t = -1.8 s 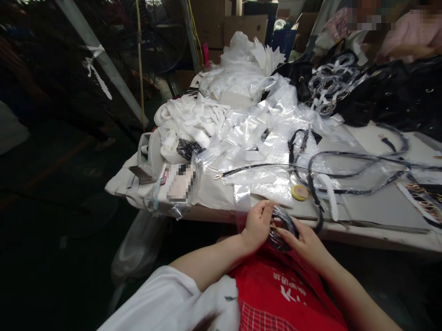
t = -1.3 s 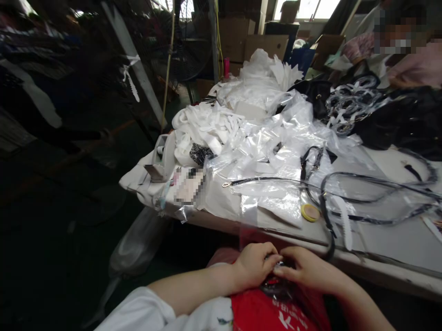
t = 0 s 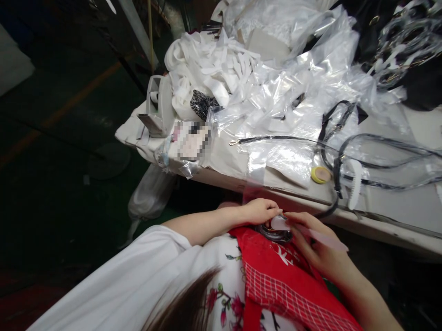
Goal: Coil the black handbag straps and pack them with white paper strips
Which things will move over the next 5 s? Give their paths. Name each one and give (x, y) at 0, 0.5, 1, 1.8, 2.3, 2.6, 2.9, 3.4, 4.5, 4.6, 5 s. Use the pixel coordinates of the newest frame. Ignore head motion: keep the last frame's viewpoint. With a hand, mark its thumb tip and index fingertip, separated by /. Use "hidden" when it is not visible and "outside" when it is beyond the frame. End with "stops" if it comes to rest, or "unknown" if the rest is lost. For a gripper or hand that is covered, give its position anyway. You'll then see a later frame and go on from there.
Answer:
black handbag strap in clear sleeve: (275, 232) (273, 232) (274, 231) (284, 239) (287, 237) (289, 238) (286, 241) (288, 243) hidden hidden (291, 228)
serrated white paper strip: (314, 235) (300, 263) (285, 237) (288, 219) (292, 224) (291, 228) (289, 232) (296, 229) (301, 219) (298, 221) (314, 217)
left hand: (283, 212)/(280, 219) (284, 213)/(280, 217) (285, 216)/(284, 220) (295, 223)/(284, 231) (298, 223)/(293, 226) (299, 222)/(290, 229) (296, 223)/(287, 231) (303, 226)/(287, 233) (294, 223)/(280, 224) (298, 220)/(284, 225) (298, 203)/(294, 208)
right hand: (295, 231)/(286, 218) (293, 240)/(271, 228) (281, 236)/(276, 230) (294, 211)/(288, 223) (298, 219)/(292, 218) (302, 223)/(297, 219) (300, 228)/(296, 220) (303, 221)/(300, 230) (326, 206)/(310, 211) (315, 211)/(306, 221) (335, 219)/(331, 233)

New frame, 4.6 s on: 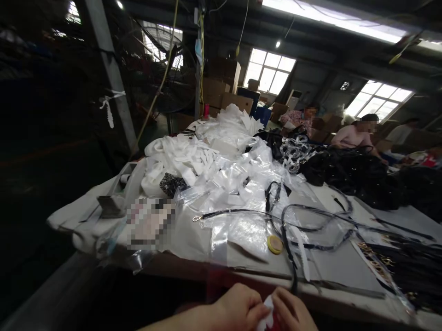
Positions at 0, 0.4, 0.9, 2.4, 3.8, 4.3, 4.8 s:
black handbag strap in clear sleeve: hidden (262, 330) (253, 323) hidden hidden hidden hidden
serrated white paper strip: (267, 314) (278, 302) (263, 282) hidden hidden hidden hidden
black handbag strap in clear sleeve: (298, 205) (298, 205) (298, 205) (293, 209) (272, 276) (274, 285) (286, 312)
left hand: (266, 313)/(254, 326) (262, 286)/(261, 294) (249, 267)/(247, 277) (223, 201)/(223, 199) (250, 203)/(257, 207) (302, 304)/(319, 316) (255, 249)/(270, 264)
right hand: (278, 294)/(277, 312) (291, 300)/(295, 323) (264, 311)/(258, 304) (279, 254)/(279, 247) unknown

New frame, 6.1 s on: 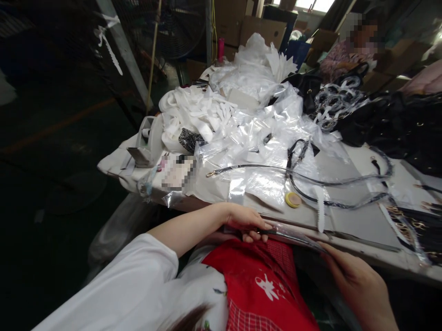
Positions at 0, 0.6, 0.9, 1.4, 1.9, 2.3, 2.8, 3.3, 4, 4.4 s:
black handbag strap in clear sleeve: (291, 235) (313, 222) (315, 234) (311, 236) (287, 230) (307, 233) (302, 222) (291, 201) (306, 231) (278, 187)
left hand: (275, 230)/(264, 242) (312, 220)/(314, 222) (311, 243)/(298, 242) (316, 233)/(313, 254) (290, 189)/(295, 187) (310, 220)/(307, 243) (297, 207)/(290, 208) (281, 181)/(285, 207) (301, 230)/(282, 236) (265, 168)/(276, 187)
right hand: (327, 259)/(322, 246) (314, 234)/(308, 235) (319, 239)/(318, 237) (313, 239)/(301, 229) (281, 271)/(266, 269) (317, 231)/(312, 213) (334, 273)/(316, 282) (298, 240)/(296, 222) (321, 235)/(315, 240) (295, 235)/(295, 219)

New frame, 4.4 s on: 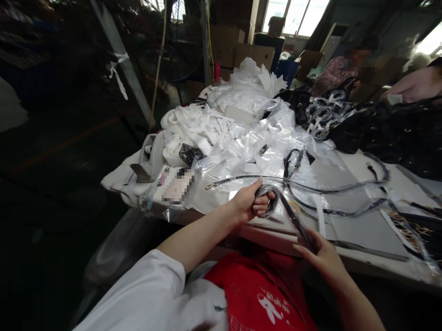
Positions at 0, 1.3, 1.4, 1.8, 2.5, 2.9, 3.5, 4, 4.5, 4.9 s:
black handbag strap in clear sleeve: (275, 197) (285, 222) (288, 237) (275, 240) (274, 260) (275, 246) (266, 280) (266, 286) (264, 242) (258, 263)
stack of white paper strips: (320, 215) (320, 215) (320, 215) (320, 215) (320, 215) (320, 215) (320, 215) (319, 210) (291, 201) (262, 193)
left hand: (261, 179)/(272, 198) (290, 226)/(280, 229) (292, 244)/(279, 245) (285, 227)/(285, 254) (282, 230)/(282, 235) (272, 218)/(273, 225) (277, 263)/(275, 265) (274, 281)/(280, 285) (274, 233)/(276, 231) (267, 251)/(269, 248)
right hand: (296, 246)/(295, 229) (303, 246)/(305, 250) (303, 248)/(310, 258) (291, 239)/(279, 242) (280, 253)/(275, 246) (277, 246)/(270, 240) (273, 274)/(270, 271) (321, 219)/(319, 219) (295, 209)/(292, 213) (267, 201)/(268, 194)

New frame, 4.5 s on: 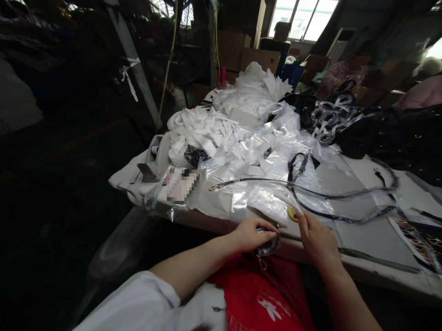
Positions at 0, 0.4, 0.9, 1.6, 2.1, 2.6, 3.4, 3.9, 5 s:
black handbag strap in clear sleeve: (267, 245) (260, 266) (258, 268) stops
stack of white paper strips: (294, 204) (266, 195) (260, 200) stops
left hand: (277, 237)/(279, 234) (270, 254)/(272, 251) (267, 256)/(270, 254) (268, 260)/(272, 258) stops
right hand: (298, 213)/(295, 216) (270, 204)/(271, 197) (266, 207)/(266, 204) (265, 205)/(265, 207) stops

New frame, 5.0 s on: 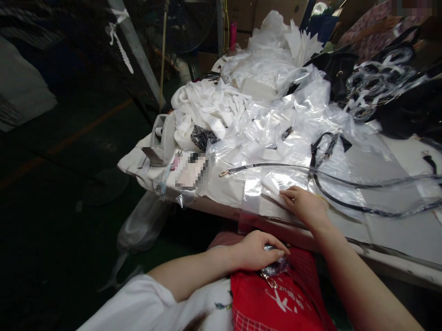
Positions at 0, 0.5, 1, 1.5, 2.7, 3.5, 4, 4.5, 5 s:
black handbag strap in clear sleeve: (274, 265) (276, 264) (274, 265) (276, 262) hidden (261, 265) (266, 266) (281, 274) (276, 261)
stack of white paper strips: (276, 188) (274, 188) (274, 189) (276, 190) (293, 200) stops
serrated white paper strip: hidden hidden hidden hidden (285, 223) (269, 253) (285, 254) (286, 256) (283, 247)
right hand: (282, 195)/(280, 196) (280, 194)/(282, 200) (280, 194)/(279, 193) (281, 195)/(282, 198) (298, 226)/(294, 235) (263, 261)/(269, 253) (277, 254)/(282, 259) (270, 231)/(268, 239) (290, 235)/(285, 234)

